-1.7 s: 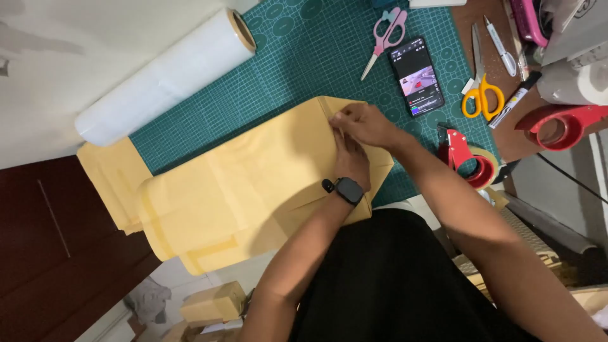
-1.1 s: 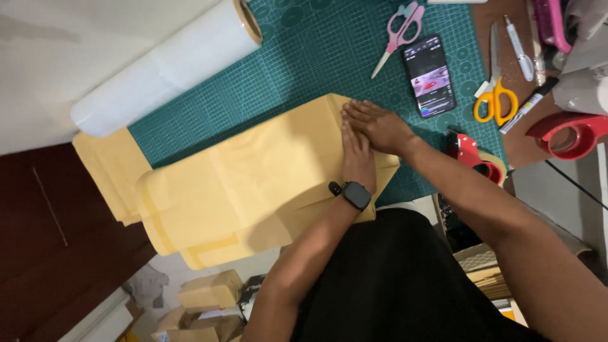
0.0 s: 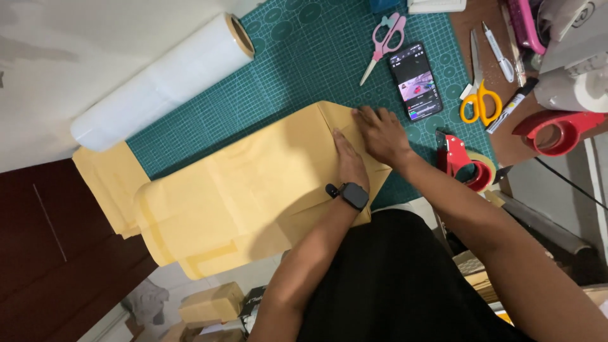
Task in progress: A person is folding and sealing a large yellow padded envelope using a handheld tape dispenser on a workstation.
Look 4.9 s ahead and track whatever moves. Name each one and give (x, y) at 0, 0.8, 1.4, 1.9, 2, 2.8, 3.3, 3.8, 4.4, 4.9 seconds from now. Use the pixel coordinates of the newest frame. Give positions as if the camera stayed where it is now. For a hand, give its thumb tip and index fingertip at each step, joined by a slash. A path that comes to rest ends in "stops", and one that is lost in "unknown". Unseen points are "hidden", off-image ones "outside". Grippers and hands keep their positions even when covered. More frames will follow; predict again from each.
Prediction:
left hand: (359, 164)/(349, 143) (369, 186)/(348, 153) (367, 183)/(350, 152) (357, 157)/(342, 135) (357, 149)/(354, 134) (348, 144)/(343, 144) (346, 152)/(343, 146) (350, 153)/(343, 149) (360, 168)/(348, 166) (353, 167)/(348, 168)
right hand: (364, 130)/(355, 114) (382, 172)/(392, 160) (369, 178)/(370, 174) (366, 181)/(369, 175) (367, 180)/(367, 176) (360, 188)/(356, 183) (359, 189)/(356, 183) (357, 199)/(357, 187) (361, 194)/(357, 187) (438, 178)/(464, 165)

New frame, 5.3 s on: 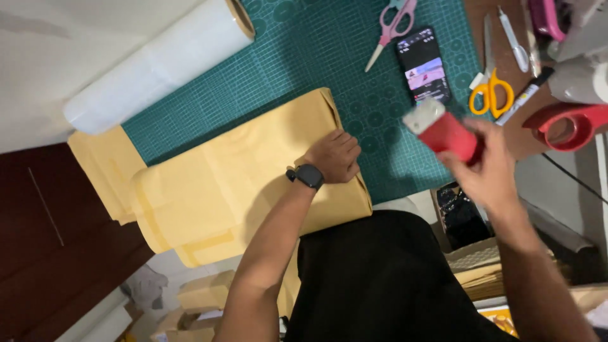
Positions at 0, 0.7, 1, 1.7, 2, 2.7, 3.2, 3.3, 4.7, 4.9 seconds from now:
large yellow padded envelope: (255, 179) (233, 177) (232, 179) (230, 179) (233, 176) (228, 180) (228, 179) (235, 171) (279, 169) (275, 171)
red tape dispenser with clear tape roll: (445, 133) (362, 69) (358, 57) (358, 90) (355, 101) (354, 63) (360, 88) (365, 101) (395, 193) (394, 196)
left hand: (357, 159)/(351, 157) (365, 164)/(359, 157) (368, 168)/(363, 156) (364, 165)/(358, 158) (355, 160)/(349, 159) (360, 162)/(353, 159) (358, 160)/(353, 160) (355, 157)/(347, 164) stops
right hand: (446, 153)/(463, 126) (365, 58)/(340, 57) (355, 48)/(334, 63) (366, 86)/(343, 70) (362, 99)/(343, 77) (347, 56)/(327, 65) (365, 84)/(343, 70) (377, 98)/(356, 79) (399, 198)/(379, 176) (399, 203)/(381, 180)

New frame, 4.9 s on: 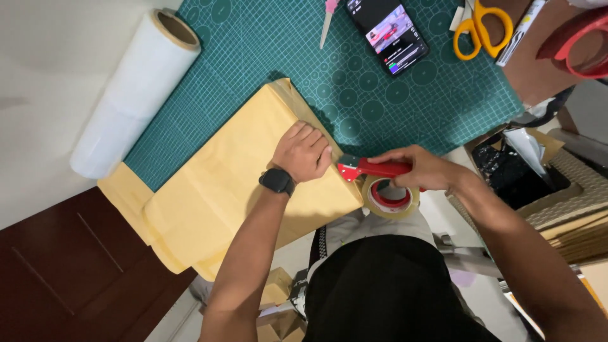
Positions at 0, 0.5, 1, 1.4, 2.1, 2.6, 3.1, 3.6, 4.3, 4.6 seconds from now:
large yellow padded envelope: (252, 183) (256, 184) (251, 194) (252, 202) (247, 196) (245, 194) (245, 194) (245, 194) (245, 194) (244, 187)
red tape dispenser with clear tape roll: (385, 184) (400, 241) (383, 251) (377, 263) (380, 240) (414, 263) (392, 229) (348, 84) (330, 56) (333, 78)
left hand: (331, 147)/(322, 147) (331, 148)/(321, 149) (346, 165)/(342, 162) (367, 226)/(366, 213) (364, 235)/(349, 212) (358, 239)/(362, 228) (343, 200)/(350, 194) (276, 74)/(276, 78) (255, 79)/(256, 86) (261, 89)/(258, 102)
right hand: (393, 191)/(371, 168) (407, 248)/(393, 219) (389, 256)/(380, 227) (382, 269)/(378, 240) (381, 227)/(363, 213) (423, 285)/(423, 248) (406, 257)/(389, 220) (371, 107)/(348, 69) (330, 54)/(313, 46) (336, 78)/(320, 69)

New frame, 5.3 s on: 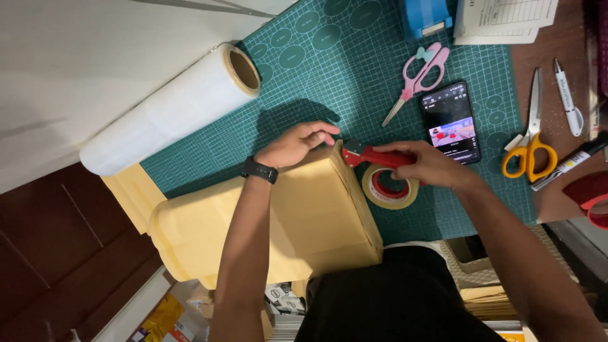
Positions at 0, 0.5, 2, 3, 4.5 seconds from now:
large yellow padded envelope: (269, 223) (269, 220) (289, 219) (285, 223) (272, 259)
red tape dispenser with clear tape roll: (386, 175) (386, 174) (400, 284) (375, 294) (418, 280)
left hand: (323, 136)/(340, 132) (322, 154)/(329, 148) (390, 243)/(372, 230) (361, 282)/(364, 261) (305, 165)/(301, 166)
right hand: (391, 181)/(373, 152) (392, 178)/(374, 151) (408, 290)/(400, 263) (376, 292)/(363, 269) (418, 298)/(416, 259)

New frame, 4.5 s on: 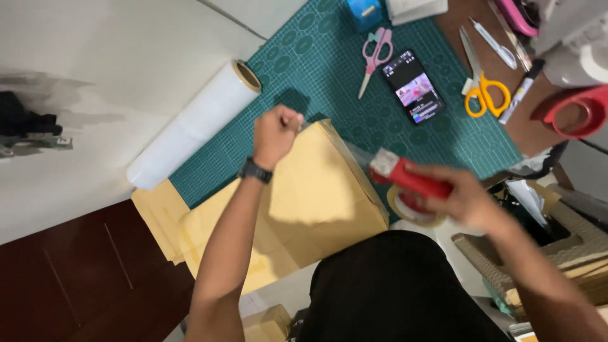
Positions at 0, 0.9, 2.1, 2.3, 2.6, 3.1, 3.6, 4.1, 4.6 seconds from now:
large yellow padded envelope: (283, 207) (275, 187) (292, 205) (301, 206) (298, 208) (293, 210) (296, 212) (286, 221) (278, 226)
red tape dispenser with clear tape roll: (410, 187) (381, 141) (420, 244) (425, 264) (421, 274) (414, 261) (435, 272) (451, 268) (453, 239)
left hand: (299, 115)/(297, 119) (286, 133)/(279, 129) (389, 205)/(375, 200) (390, 205)/(376, 204) (401, 232)/(390, 226) (402, 243)/(382, 229) (382, 247)/(384, 235) (378, 229)/(378, 231) (365, 219)/(367, 213)
right hand: (414, 203)/(404, 170) (395, 135)/(369, 123) (429, 245)/(411, 222) (433, 269)/(417, 242) (428, 279)/(412, 251) (417, 249)/(396, 232) (445, 263)/(424, 245) (464, 266)/(444, 240) (466, 240)/(445, 211)

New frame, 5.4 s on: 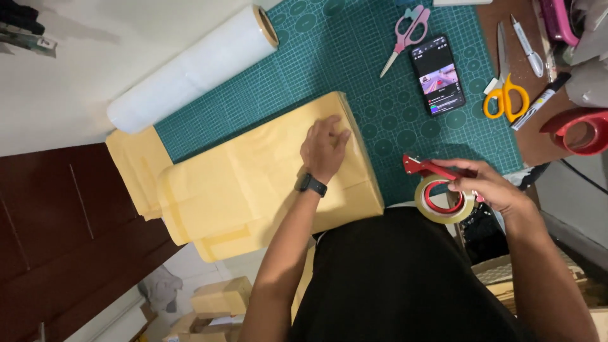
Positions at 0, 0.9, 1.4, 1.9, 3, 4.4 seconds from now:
red tape dispenser with clear tape roll: (441, 190) (447, 187) (446, 186) (442, 183) (350, 227) (363, 186)
left hand: (347, 131)/(339, 118) (339, 101)/(330, 93) (339, 103)/(336, 97) (340, 113)/(335, 95) (346, 186)/(346, 184) (321, 75)/(322, 53)
right hand: (449, 187)/(433, 163) (454, 185)/(438, 160) (453, 186)/(437, 160) (451, 192)/(444, 158) (347, 258)/(352, 230) (352, 209)/(363, 187)

